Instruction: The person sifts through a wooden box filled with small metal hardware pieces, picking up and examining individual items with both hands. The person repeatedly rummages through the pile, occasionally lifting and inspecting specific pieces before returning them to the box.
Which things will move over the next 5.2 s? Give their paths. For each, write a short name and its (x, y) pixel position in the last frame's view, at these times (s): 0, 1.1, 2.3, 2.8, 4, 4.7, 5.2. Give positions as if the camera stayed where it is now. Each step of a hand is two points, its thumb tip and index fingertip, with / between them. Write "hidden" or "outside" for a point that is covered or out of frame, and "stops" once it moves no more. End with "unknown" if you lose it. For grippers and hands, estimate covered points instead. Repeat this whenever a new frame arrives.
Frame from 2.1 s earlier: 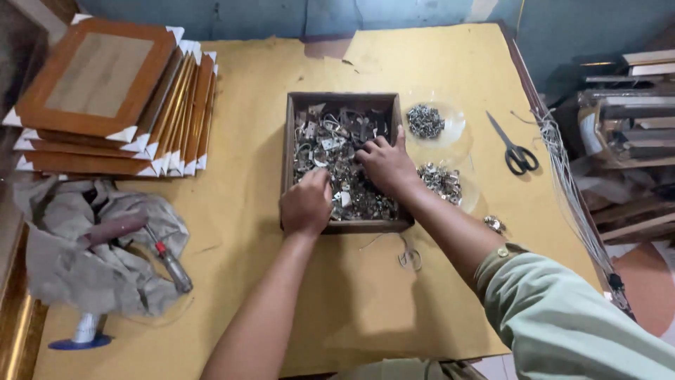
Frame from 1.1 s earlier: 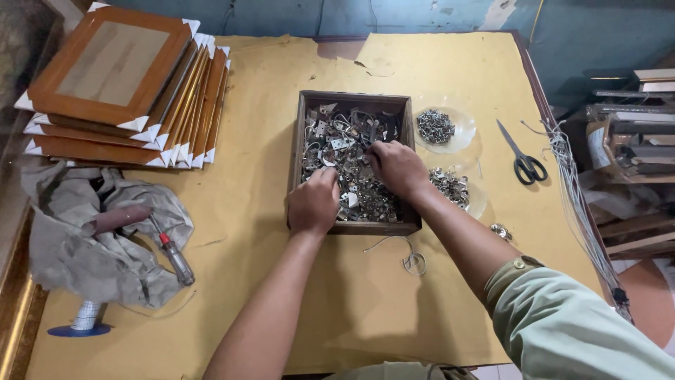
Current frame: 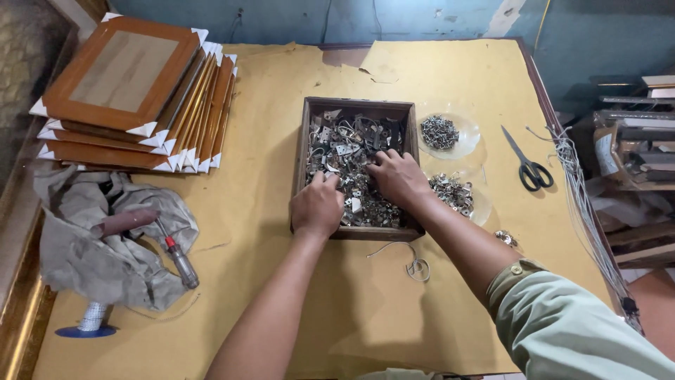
left hand: (333, 194)/(336, 189) (334, 189)/(337, 184) (327, 182)/(334, 175) stops
right hand: (372, 179)/(374, 173) (364, 201)/(364, 197) (382, 168)/(380, 170) (383, 153)/(379, 142) (356, 190)/(357, 189) (370, 171)/(372, 170) (366, 190)/(359, 187)

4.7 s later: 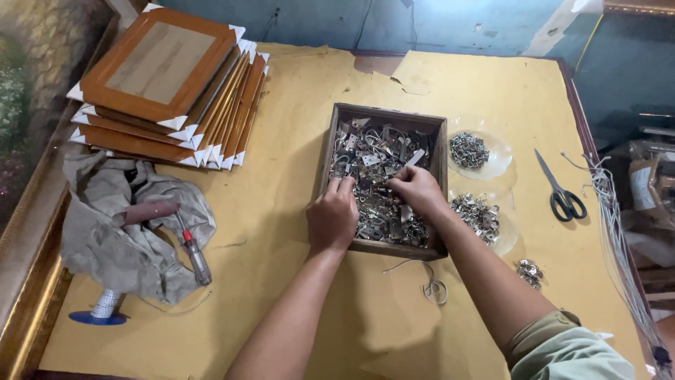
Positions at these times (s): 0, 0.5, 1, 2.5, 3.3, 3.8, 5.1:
left hand: (348, 190)/(354, 184) (349, 189)/(355, 183) (349, 190)/(355, 184) (348, 190)/(355, 185) (354, 192)/(357, 189) (349, 193)/(354, 189) (345, 191)/(332, 151)
right hand: (393, 185)/(394, 184) (386, 204)/(379, 200) (386, 181)/(384, 178) (399, 174)/(399, 174) (487, 223)/(477, 213) (397, 211)/(402, 215) (375, 199)/(371, 188)

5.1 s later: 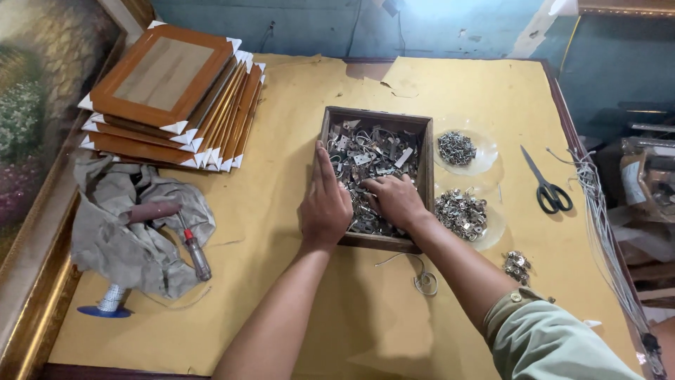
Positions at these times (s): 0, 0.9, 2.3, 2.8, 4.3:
left hand: (335, 185)/(321, 147) (320, 178)/(292, 147) (321, 175)/(298, 146) (320, 175)/(297, 147) (353, 180)/(351, 176)
right hand: (367, 196)/(364, 186) (356, 197)/(354, 194) (355, 195)/(344, 189) (369, 192)/(366, 192) (459, 196)/(447, 197)

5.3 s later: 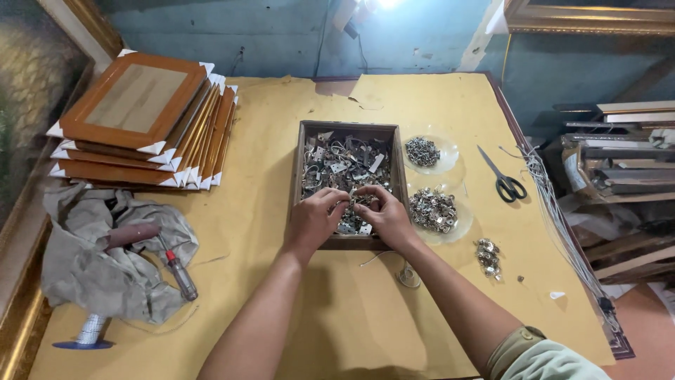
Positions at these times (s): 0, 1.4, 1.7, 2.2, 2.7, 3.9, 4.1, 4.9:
small metal hardware piece: (351, 199) (353, 200) (352, 202) (368, 196) hidden hidden hidden hidden
left hand: (345, 205)/(350, 200) (346, 205)/(351, 200) (347, 206)/(351, 203) (290, 181)/(285, 169) stops
right hand: (353, 210)/(355, 196) (357, 205)/(356, 199) (354, 206)/(353, 199) (366, 197)/(364, 199) (337, 203)/(337, 205) (327, 205)/(329, 203) (330, 209)/(330, 206) (339, 191)/(342, 186)

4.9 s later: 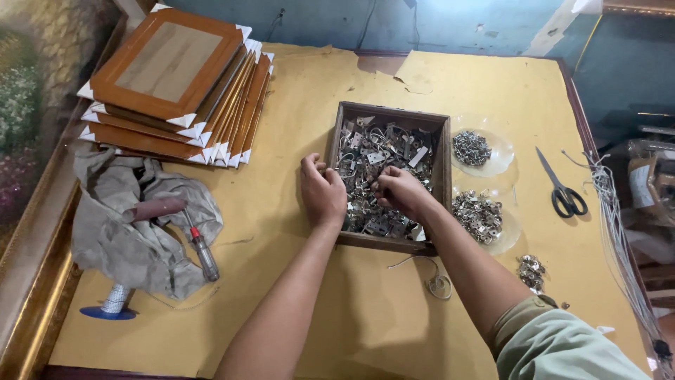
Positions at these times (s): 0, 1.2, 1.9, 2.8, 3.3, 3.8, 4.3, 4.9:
left hand: (327, 173)/(318, 158) (341, 187)/(325, 165) (336, 183)/(327, 172) (339, 178)/(325, 168) (338, 184)/(325, 169) (339, 184)/(325, 170) (338, 182)/(324, 167) (338, 177)/(328, 172)
right hand: (377, 187)/(381, 182) (383, 178)/(381, 175) (382, 189)/(381, 185) (372, 187)/(372, 185) (350, 201)/(349, 196) (381, 177)/(379, 171) (389, 198)/(385, 194) (387, 203)/(381, 202)

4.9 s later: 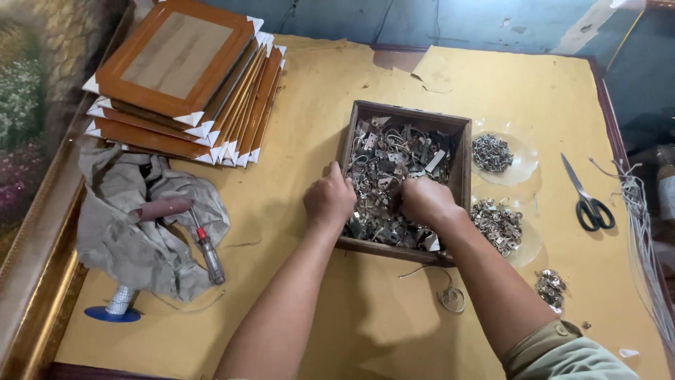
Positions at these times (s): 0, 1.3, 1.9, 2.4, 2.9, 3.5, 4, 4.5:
left hand: (350, 181)/(339, 175) (351, 174)/(340, 176) (354, 174)/(343, 174) (356, 176)/(344, 177) (357, 178)/(344, 176) (356, 175)/(346, 178) (350, 168)/(342, 177) (348, 167)/(341, 177)
right hand: (400, 209)/(394, 207) (374, 195)/(378, 190) (423, 198)/(409, 184) (560, 233)/(563, 191) (505, 228)/(507, 220) (489, 213)/(491, 211) (384, 184)/(377, 173) (427, 178)/(426, 184)

